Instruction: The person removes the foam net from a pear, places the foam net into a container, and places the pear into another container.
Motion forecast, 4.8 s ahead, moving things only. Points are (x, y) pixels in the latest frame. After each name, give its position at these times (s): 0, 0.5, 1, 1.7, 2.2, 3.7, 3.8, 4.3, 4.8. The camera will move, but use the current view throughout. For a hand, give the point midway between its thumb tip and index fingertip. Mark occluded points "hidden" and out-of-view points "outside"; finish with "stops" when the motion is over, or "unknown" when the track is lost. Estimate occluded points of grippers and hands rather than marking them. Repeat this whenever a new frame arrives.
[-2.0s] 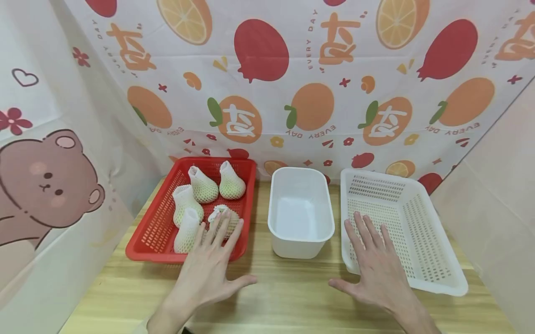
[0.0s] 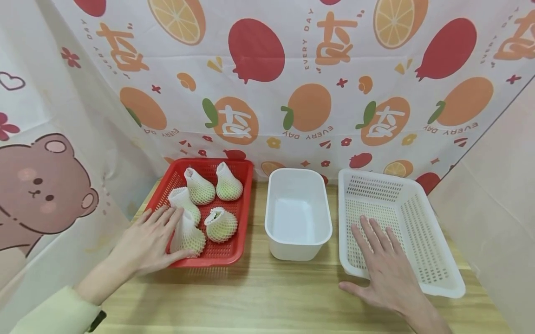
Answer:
green pear: (190, 241) (190, 241) (190, 241) (194, 241) (195, 241) (190, 232) (191, 232) (202, 238) (222, 247)
white foam net: (188, 236) (188, 236) (188, 236) (197, 235) (199, 235) (196, 224) (197, 224) (210, 227) (229, 237)
left hand: (173, 231) (172, 231) (181, 232) (180, 240) (180, 241) (173, 232) (173, 231) (185, 234) (207, 241)

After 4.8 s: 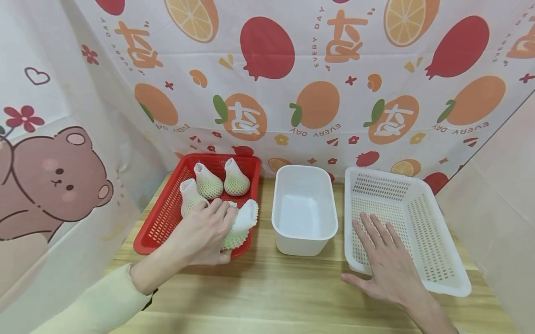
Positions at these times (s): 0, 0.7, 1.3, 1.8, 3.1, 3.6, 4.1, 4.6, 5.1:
green pear: (233, 237) (261, 259) (279, 282) (279, 289) (281, 287) (286, 278) (296, 273) (299, 272) (302, 269)
white foam net: (239, 227) (265, 250) (283, 274) (283, 281) (282, 278) (286, 272) (295, 268) (297, 268) (300, 266)
left hand: (216, 233) (244, 256) (262, 281) (262, 289) (262, 287) (268, 280) (275, 278) (280, 276) (282, 273)
right hand: (334, 249) (332, 252) (330, 254) (330, 256) (320, 264) (308, 269) (296, 271) (290, 268) (287, 265)

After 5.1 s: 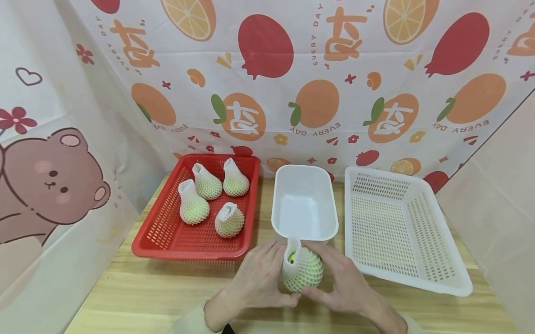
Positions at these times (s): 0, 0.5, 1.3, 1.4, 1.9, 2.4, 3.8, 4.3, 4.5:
green pear: (303, 270) (305, 271) (317, 272) (317, 272) (315, 275) (311, 275) (299, 274) (295, 269) (295, 269)
white foam net: (300, 267) (302, 268) (308, 268) (308, 268) (308, 273) (309, 275) (299, 273) (295, 268) (295, 268)
right hand: (287, 266) (284, 268) (295, 273) (296, 274) (295, 278) (292, 279) (293, 271) (301, 272) (300, 274)

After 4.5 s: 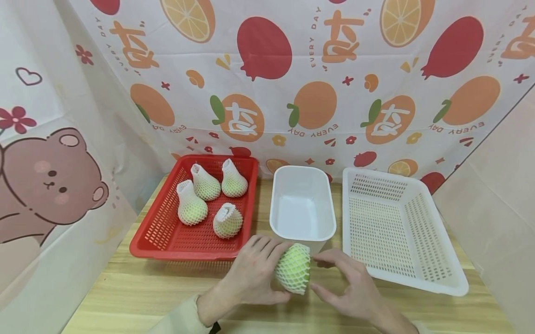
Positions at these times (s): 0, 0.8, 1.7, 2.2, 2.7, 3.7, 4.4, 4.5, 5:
green pear: (293, 269) (294, 270) (297, 272) (303, 271) (311, 267) (349, 260) (374, 258) (373, 258) (378, 252)
white foam net: (293, 268) (293, 269) (295, 272) (300, 270) (299, 268) (297, 252) (312, 224) (314, 222) (316, 221)
left hand: (278, 269) (279, 270) (282, 274) (284, 272) (280, 268) (277, 249) (292, 224) (294, 223) (296, 219)
right hand: (298, 273) (291, 273) (286, 274) (293, 273) (299, 268) (338, 264) (364, 262) (365, 261) (370, 256)

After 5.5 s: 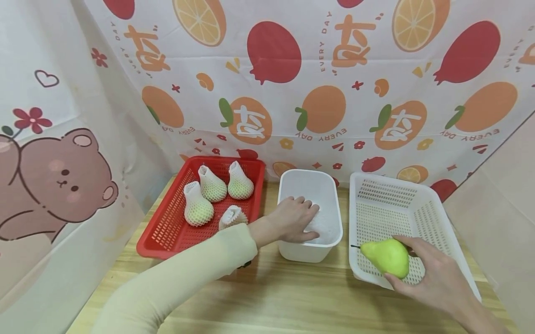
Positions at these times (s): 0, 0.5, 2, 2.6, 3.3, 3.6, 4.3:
green pear: (388, 257) (391, 252) (381, 223) (380, 223) (377, 229) (378, 229) (375, 212)
left hand: (302, 225) (295, 222) (279, 261) (276, 263) (277, 263) (275, 263) (269, 257)
right hand: (379, 260) (377, 253) (367, 227) (368, 227) (367, 234) (368, 232) (364, 215)

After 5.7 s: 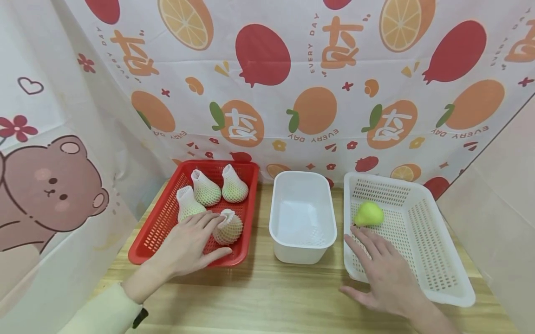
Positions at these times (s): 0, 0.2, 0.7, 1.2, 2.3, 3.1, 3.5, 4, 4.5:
left hand: (213, 235) (207, 231) (206, 225) (206, 225) (213, 230) (215, 234) (210, 232) stops
right hand: (328, 263) (326, 268) stops

